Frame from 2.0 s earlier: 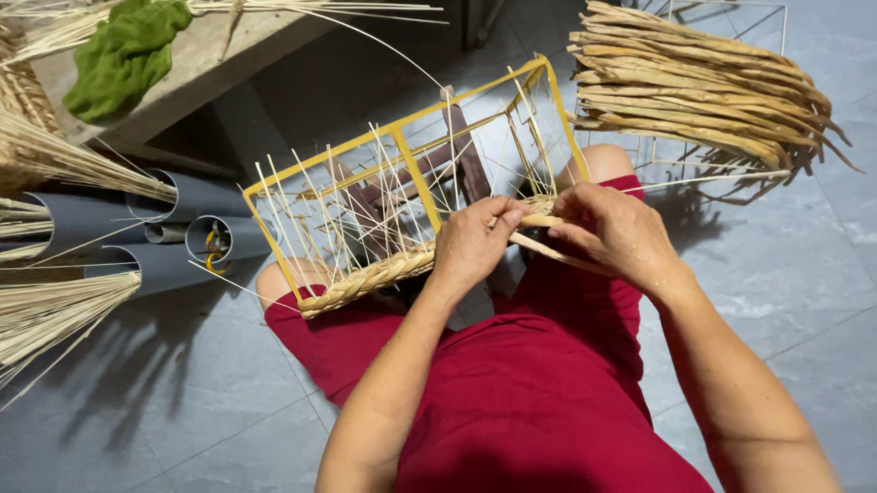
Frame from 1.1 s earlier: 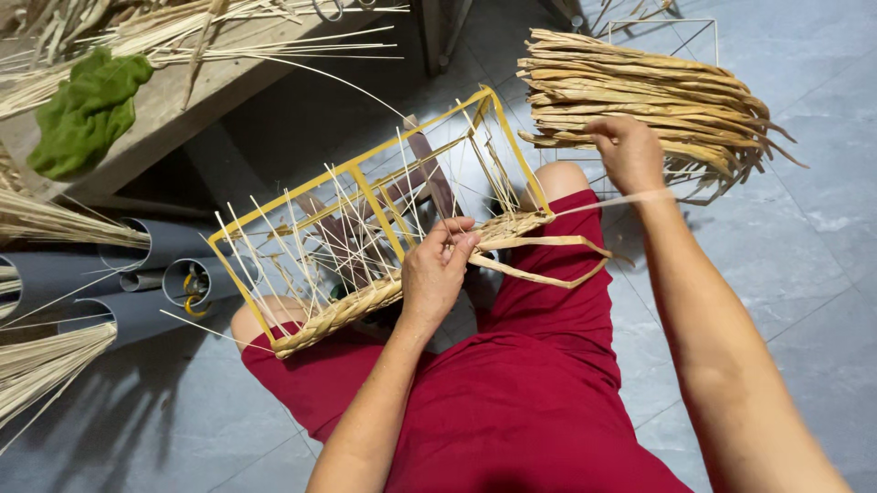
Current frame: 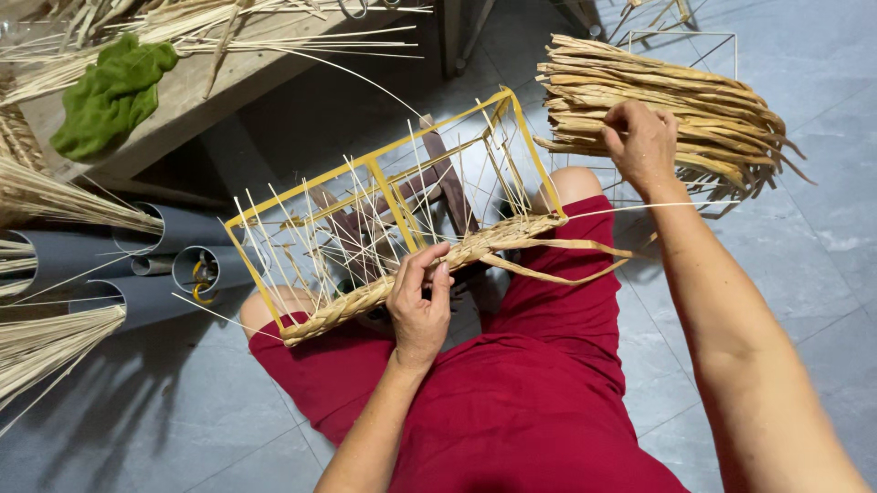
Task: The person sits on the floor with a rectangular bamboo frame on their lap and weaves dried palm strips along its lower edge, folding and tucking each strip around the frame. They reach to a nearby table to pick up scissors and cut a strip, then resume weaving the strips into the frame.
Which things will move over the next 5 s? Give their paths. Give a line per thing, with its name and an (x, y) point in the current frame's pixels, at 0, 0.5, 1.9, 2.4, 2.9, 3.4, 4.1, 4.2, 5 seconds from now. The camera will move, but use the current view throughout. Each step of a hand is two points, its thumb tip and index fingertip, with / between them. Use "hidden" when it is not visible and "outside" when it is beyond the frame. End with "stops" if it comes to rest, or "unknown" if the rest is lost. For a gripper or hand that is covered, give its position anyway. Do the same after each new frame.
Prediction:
dried palm strip: (671, 115) (717, 103) (594, 254) (604, 251) (603, 254) (605, 258) (573, 258) (574, 258) (590, 253)
left hand: (444, 264)/(443, 246) (442, 269)/(444, 252) (491, 251)/(488, 239) (486, 266)/(483, 258) (487, 273)/(486, 266) (491, 255)/(483, 246) (497, 252)/(492, 230) (506, 252)/(500, 233) (493, 250)/(490, 239)
right hand: (598, 122)/(605, 112) (654, 71)/(663, 67) (538, 251)/(537, 233) (520, 247)/(525, 237) (503, 254)/(497, 232) (500, 254)/(507, 242) (552, 235)/(551, 224) (548, 226)/(545, 215) (520, 223)/(519, 216)

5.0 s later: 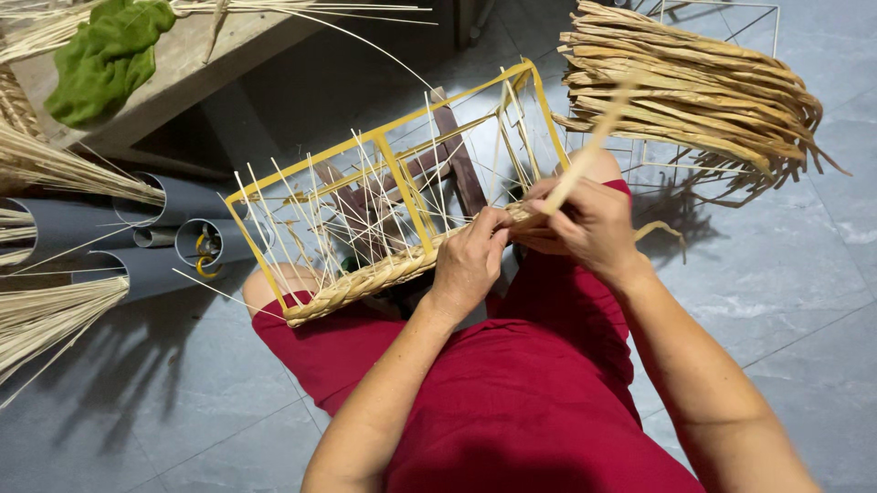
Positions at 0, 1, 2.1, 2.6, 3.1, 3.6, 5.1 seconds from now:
dried palm strip: (610, 237) (598, 243) (596, 237) (737, 209) (660, 107) (696, 171) (614, 214)
left hand: (505, 231)/(503, 220) (522, 223)/(520, 216) (529, 212)/(523, 209) (538, 228)/(538, 210) (533, 214)/(523, 208) (533, 222)/(540, 205) (535, 232)/(523, 219)
right hand: (536, 203)/(536, 196) (581, 229)/(588, 209) (591, 249)/(607, 227) (603, 222)/(607, 207) (570, 227)/(559, 209) (603, 195)/(598, 190) (587, 213)/(604, 208)

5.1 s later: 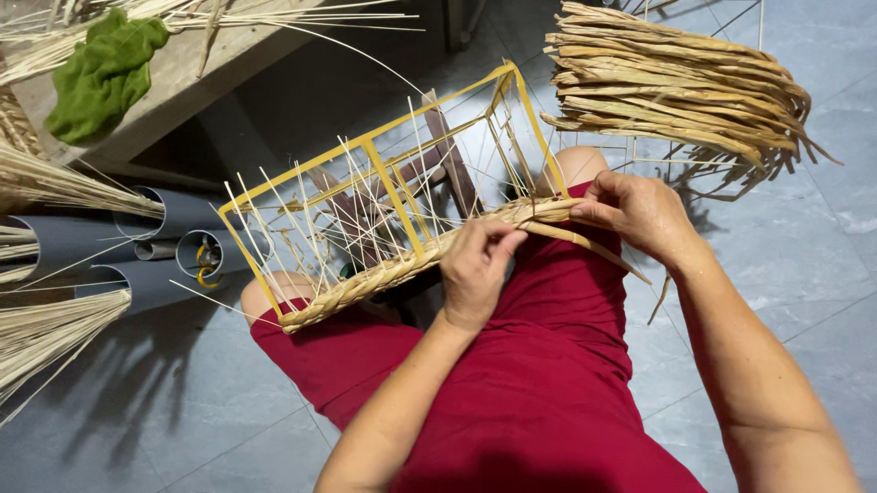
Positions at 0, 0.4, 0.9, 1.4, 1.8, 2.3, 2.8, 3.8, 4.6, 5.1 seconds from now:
dried palm strip: (603, 210) (604, 208) (597, 215) (598, 235) (613, 244) (622, 246) (598, 236) (712, 141) (635, 92) (551, 45)
left hand: (524, 230)/(511, 218) (532, 204)/(527, 197) (548, 206)/(538, 200) (531, 204)/(534, 199) (543, 202)/(546, 192) (548, 195)/(550, 185) (558, 193)/(553, 183) (562, 194)/(547, 188) stops
right hand: (576, 210)/(593, 205) (579, 255)/(585, 235) (585, 205)/(588, 190) (576, 170)/(569, 171) (572, 199)/(572, 181) (586, 194)/(602, 195) (593, 198)/(608, 188) (602, 195)/(605, 184) (596, 198)/(584, 199) (550, 164)/(549, 152)

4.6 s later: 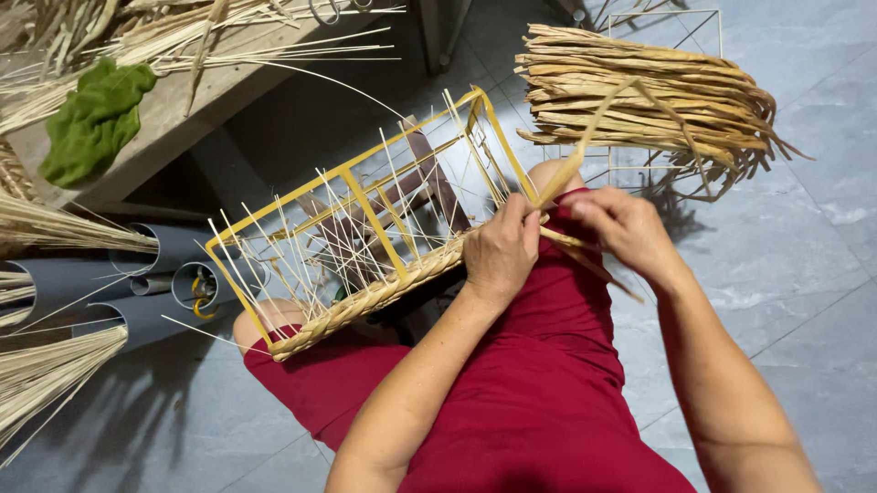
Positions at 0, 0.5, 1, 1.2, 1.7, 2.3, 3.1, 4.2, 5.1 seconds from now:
dried palm strip: (603, 110) (520, 69) (512, 52) (470, 72) (438, 70) (388, 71) (377, 64) (649, 208) (683, 223)
left hand: (539, 213)/(525, 213) (543, 213)/(525, 206) (534, 205)/(522, 204) (534, 206)/(525, 208) (530, 205)/(528, 204) (531, 207)/(527, 197) (530, 208)/(530, 199) (521, 237)/(533, 203) (444, 255)/(422, 222)
right hand: (576, 212)/(566, 213) (529, 182)/(528, 170) (531, 173)/(515, 159) (530, 170)/(515, 156) (526, 177)/(515, 174) (548, 193)/(544, 189) (534, 169)/(529, 168) (649, 193)/(656, 188) (664, 200)/(657, 194)

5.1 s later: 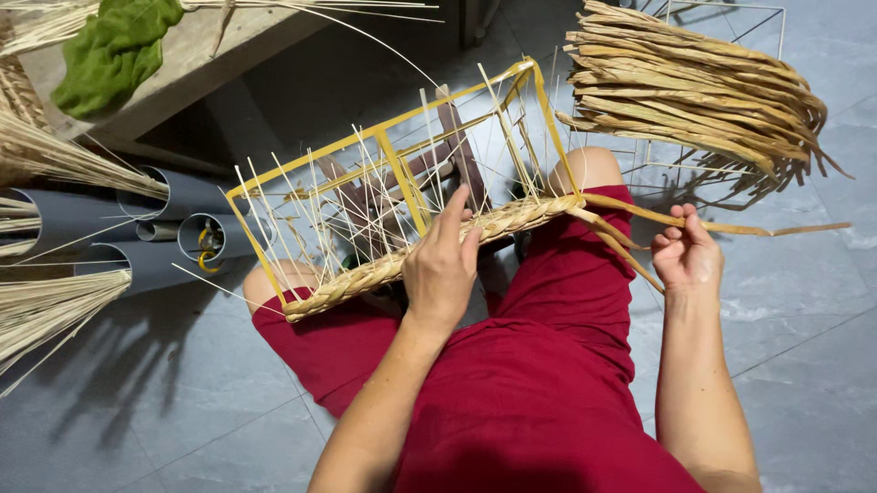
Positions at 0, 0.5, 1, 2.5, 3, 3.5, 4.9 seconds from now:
dried palm strip: (713, 226) (705, 220) (634, 210) (660, 210) (644, 215) (594, 218) (582, 221)
left hand: (474, 229)/(457, 192) (443, 238)/(424, 208) (450, 230)/(441, 232) (462, 227)/(448, 221) (458, 254)/(435, 220) (303, 293)/(296, 283) (323, 277)/(318, 277)
right hand: (696, 200)/(690, 193) (687, 214)/(659, 229) (511, 212)/(508, 197) (561, 175)/(561, 168) (556, 174)/(558, 155) (432, 266)/(422, 253) (368, 265)/(370, 252)

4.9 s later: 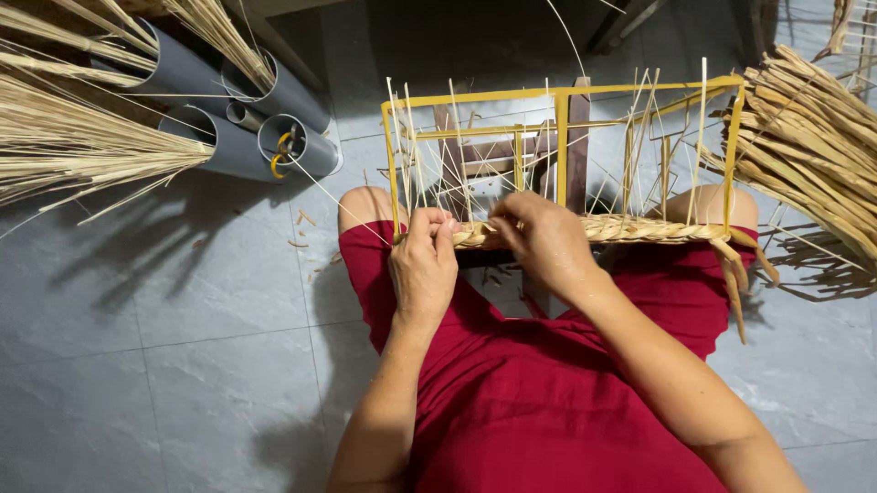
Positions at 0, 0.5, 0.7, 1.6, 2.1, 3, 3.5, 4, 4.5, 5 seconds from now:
left hand: (449, 219)/(444, 217) (450, 224)/(433, 199) (452, 223)/(441, 203) (453, 220)/(445, 214) (451, 224)/(442, 212) (450, 224)/(434, 208) (451, 225)/(433, 209) (450, 223)/(436, 210) (446, 223)/(437, 208) (450, 224)/(447, 215)
right hand: (495, 223)/(499, 212) (539, 210)/(541, 201) (514, 220)/(519, 207) (527, 206)/(534, 198) (458, 235)/(459, 219) (459, 223)/(466, 218) (460, 217)/(465, 212) (458, 220)/(467, 212) (481, 199)/(481, 194) (459, 144)/(448, 115)

